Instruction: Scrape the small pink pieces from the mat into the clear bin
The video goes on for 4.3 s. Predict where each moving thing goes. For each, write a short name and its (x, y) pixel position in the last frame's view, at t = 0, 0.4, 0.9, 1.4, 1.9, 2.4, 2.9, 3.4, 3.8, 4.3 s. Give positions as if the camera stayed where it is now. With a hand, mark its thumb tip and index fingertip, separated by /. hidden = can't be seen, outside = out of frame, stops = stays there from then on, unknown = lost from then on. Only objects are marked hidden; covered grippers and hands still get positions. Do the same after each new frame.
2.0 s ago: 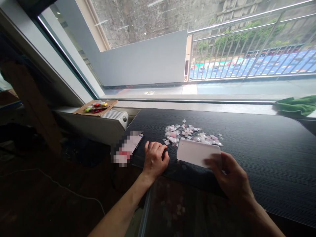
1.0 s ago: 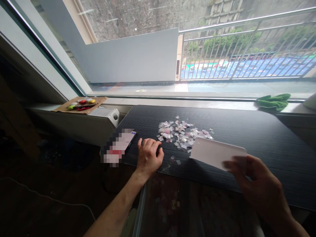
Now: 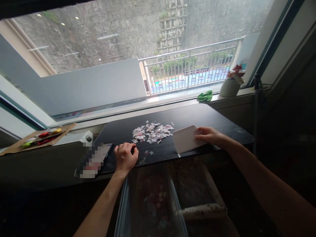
pale pink plastic scraper: (188, 140) (188, 141) (170, 139) (158, 137) (158, 143) (162, 143) (161, 146) (166, 141) (178, 127) (169, 133)
right hand: (193, 138)/(193, 134) (195, 139)/(195, 136) (178, 138)/(178, 134) (165, 138)/(165, 134) (164, 143)/(165, 139) (168, 142)/(169, 139) (167, 145)/(168, 142) (176, 140)/(177, 136) (184, 128)/(185, 125) (178, 134)/(178, 130)

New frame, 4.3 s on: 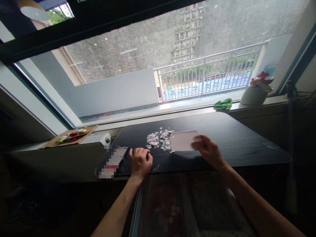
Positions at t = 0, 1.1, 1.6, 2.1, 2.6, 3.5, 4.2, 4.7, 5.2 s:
pale pink plastic scraper: (185, 141) (190, 139) (190, 139) (196, 141) (200, 143) (200, 149) (198, 146) (199, 148) (199, 149)
small pale pink paper piece: hidden hidden hidden (184, 158) (184, 158) (189, 164) (186, 160) (190, 166) (190, 166)
right hand: (194, 143)/(194, 139) (198, 140)/(197, 135) (197, 140)/(197, 136) (207, 142)/(205, 137) (209, 143)/(207, 140) (208, 147)/(206, 144) stops

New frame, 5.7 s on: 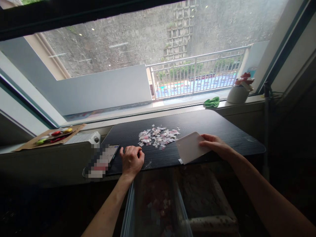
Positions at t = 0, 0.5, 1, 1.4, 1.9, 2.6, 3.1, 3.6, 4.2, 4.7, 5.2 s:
pale pink plastic scraper: (191, 147) (189, 146) (186, 145) (182, 146) (184, 148) (176, 139) (175, 138) (175, 137) (170, 146) stops
right hand: (199, 143)/(196, 140) (197, 143)/(194, 140) (192, 143)/(192, 139) (189, 144)/(188, 139) (191, 143)/(189, 140) (184, 139)/(184, 136) (181, 140)/(182, 136) (179, 140)/(181, 137) (178, 145)/(178, 143) stops

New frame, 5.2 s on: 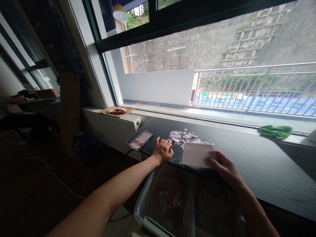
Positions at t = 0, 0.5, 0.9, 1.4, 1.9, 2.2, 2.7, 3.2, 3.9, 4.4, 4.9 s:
pale pink plastic scraper: (198, 155) (199, 157) (199, 155) (197, 156) (212, 146) (203, 149) (206, 148) (209, 150) (211, 149) (209, 152) (207, 151)
left hand: (171, 149)/(172, 149) (171, 149)/(172, 149) (171, 149)/(172, 149) (171, 149)/(172, 149) (170, 149)/(171, 149) (169, 146)/(170, 146) (169, 147)/(171, 147) (180, 158)/(184, 158) (184, 156)/(187, 155) (176, 151)/(179, 150) (176, 150)/(178, 150)
right hand: (208, 157)/(207, 154) (209, 157)/(208, 154) (208, 157)/(207, 154) (207, 158)/(206, 154) (218, 150)/(222, 149) (212, 152)/(215, 149) (215, 153)/(218, 147) (219, 155)/(220, 148) (222, 156)/(223, 149) (223, 157)/(221, 150) (222, 156)/(220, 150)

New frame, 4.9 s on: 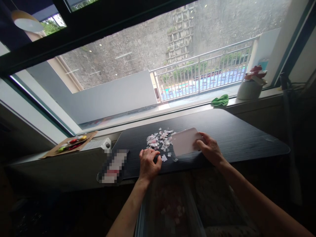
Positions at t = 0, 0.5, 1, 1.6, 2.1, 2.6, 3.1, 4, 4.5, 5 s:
pale pink plastic scraper: (185, 142) (182, 149) (179, 151) (176, 146) (181, 144) (183, 144) (181, 142) (177, 144) (181, 142) (188, 140)
right hand: (197, 141)/(194, 135) (193, 144)/(189, 140) (189, 147)/(185, 142) (188, 145)/(185, 139) (192, 143)/(189, 137) (193, 142)/(191, 137) (191, 143)/(189, 137) (187, 145)/(186, 137) (189, 143)/(188, 137) (197, 143)/(197, 137)

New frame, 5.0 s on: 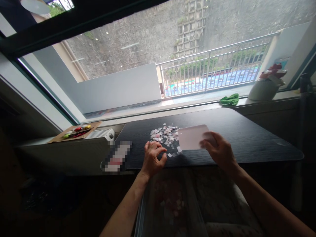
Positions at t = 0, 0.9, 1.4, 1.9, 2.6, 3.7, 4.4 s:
pale pink plastic scraper: (194, 138) (186, 146) (190, 146) (184, 146) (187, 145) (186, 144) (224, 142)
left hand: (164, 154)/(167, 153) (164, 153)/(165, 152) (163, 153)/(165, 152) (163, 153)/(165, 152) (159, 151)/(162, 152) (163, 160)/(163, 163) (158, 152)/(160, 152)
right hand: (203, 141)/(203, 135) (197, 148)/(196, 142) (201, 152)/(199, 146) (194, 150)/(192, 143) (196, 148)/(195, 143) (196, 147)/(195, 141) (236, 146)/(237, 142)

